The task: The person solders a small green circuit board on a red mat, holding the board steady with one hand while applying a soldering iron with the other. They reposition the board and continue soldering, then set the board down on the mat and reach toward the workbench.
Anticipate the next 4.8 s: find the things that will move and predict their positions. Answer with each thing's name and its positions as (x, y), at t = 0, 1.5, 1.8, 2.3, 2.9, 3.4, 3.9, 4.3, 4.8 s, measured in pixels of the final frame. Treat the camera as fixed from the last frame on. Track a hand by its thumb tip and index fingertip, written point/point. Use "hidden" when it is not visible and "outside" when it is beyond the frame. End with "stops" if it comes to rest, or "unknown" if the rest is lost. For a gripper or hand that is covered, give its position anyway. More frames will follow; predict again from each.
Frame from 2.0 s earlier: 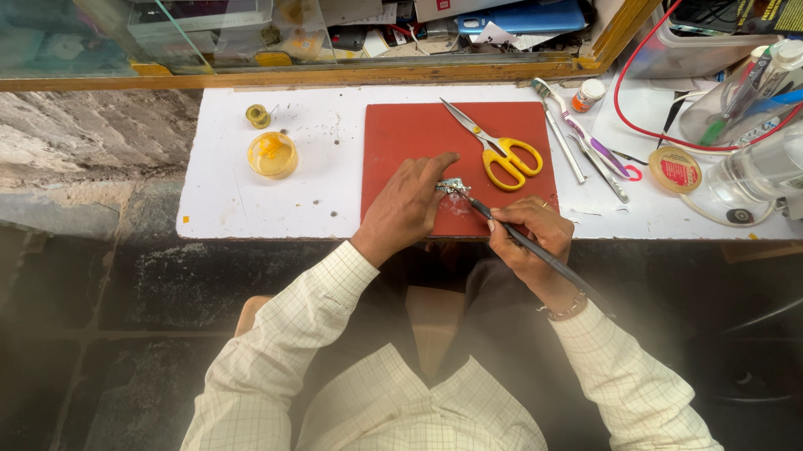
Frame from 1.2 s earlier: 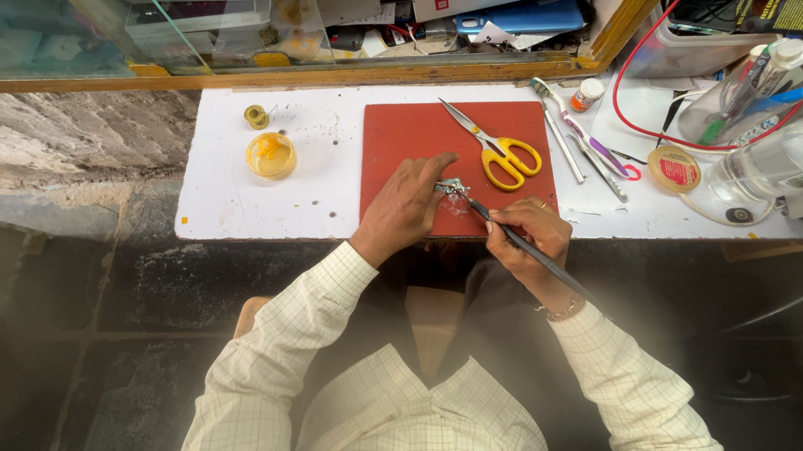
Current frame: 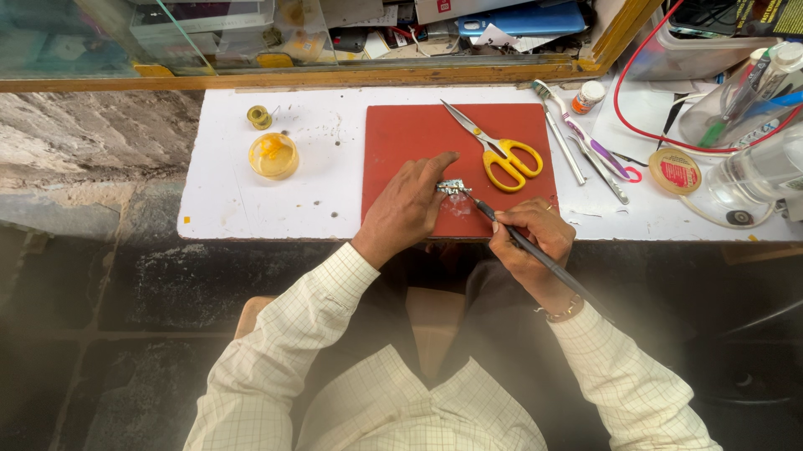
green spool of desoldering wick: hidden hidden (425, 183) (425, 183) (405, 166) (426, 193) (427, 197) stops
left hand: (439, 196)/(453, 154) (440, 194)/(452, 153) (435, 191)/(443, 147) (439, 194)/(444, 146) (431, 188)/(429, 174) (444, 199)/(439, 184) stops

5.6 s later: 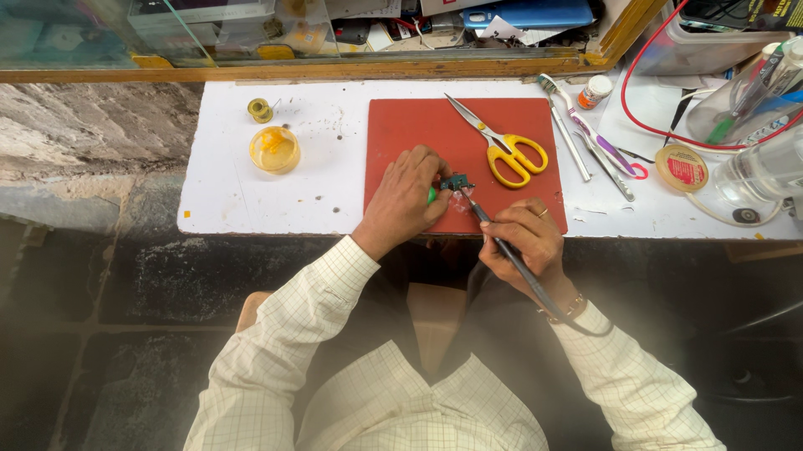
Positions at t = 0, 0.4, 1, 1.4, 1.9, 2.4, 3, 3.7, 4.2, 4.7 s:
black soldering iron: (507, 249) (520, 241) (526, 237) (521, 240) (516, 240) (517, 240) (515, 240) (514, 241) (505, 247) (497, 248)
right hand: (490, 231)/(489, 225) (497, 225)/(502, 219) (503, 223)/(505, 215) (496, 225)/(500, 218) (495, 224)/(497, 217) (491, 225)/(496, 216) (493, 225)/(497, 217) (490, 224)/(494, 216) (486, 224)/(489, 220) (479, 230)/(480, 220)

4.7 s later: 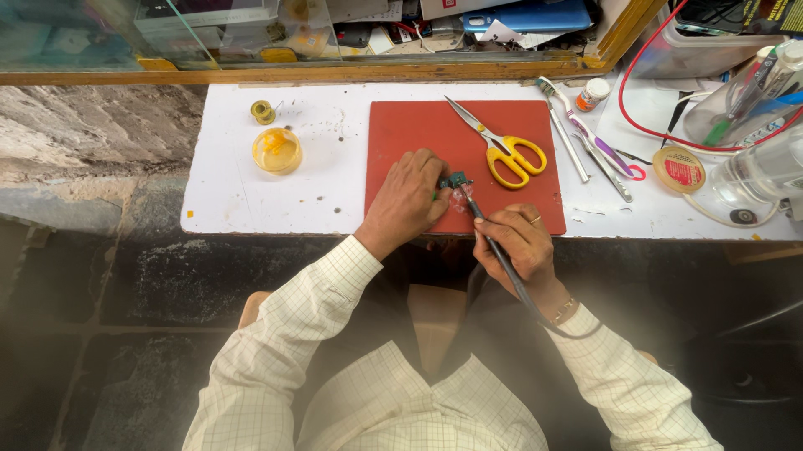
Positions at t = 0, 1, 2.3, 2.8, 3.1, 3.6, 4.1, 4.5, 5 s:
black soldering iron: (497, 249) (542, 229) (535, 229) (534, 230) stops
green spool of desoldering wick: (433, 196) (429, 194) (400, 182) (395, 186) (383, 185) (380, 190) (378, 194) (396, 193) (428, 178)
left hand: (447, 192)/(443, 175) (438, 197)/(435, 170) (415, 176)/(403, 173) (409, 186)/(397, 179) (403, 186)/(382, 171) (403, 195)/(372, 171) (394, 196)/(382, 185) (416, 185)/(404, 179) (446, 177)/(441, 173)
right hand: (479, 231)/(479, 221) (521, 211)/(526, 205) (514, 216)/(517, 209) (513, 216)/(516, 209) (511, 216)/(513, 210) stops

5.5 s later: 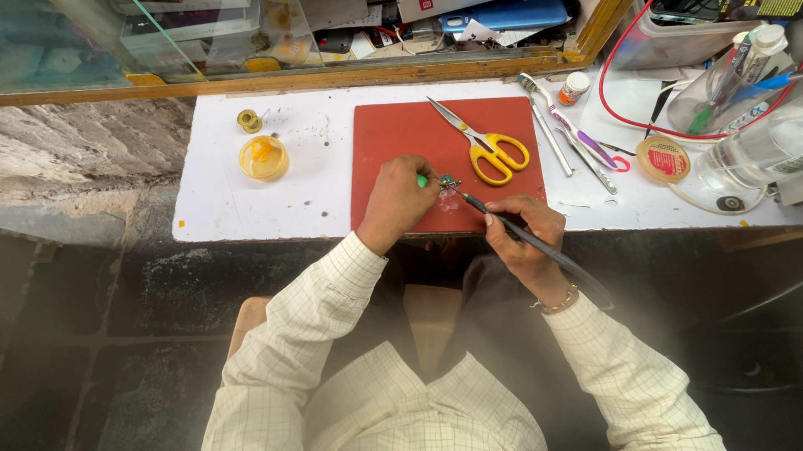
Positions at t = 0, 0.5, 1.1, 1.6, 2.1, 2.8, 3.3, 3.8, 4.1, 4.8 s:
black soldering iron: (512, 227) (510, 228) (510, 228) (492, 229) (509, 229) (511, 225) stops
right hand: (489, 214)/(493, 208) (485, 214)/(489, 205) (485, 214)/(487, 204) (469, 215)/(468, 202) (486, 214)/(486, 205) (485, 211)/(487, 204) (486, 211)/(486, 202) (487, 205)/(489, 200) (487, 207)/(489, 202) (491, 210)/(491, 204)

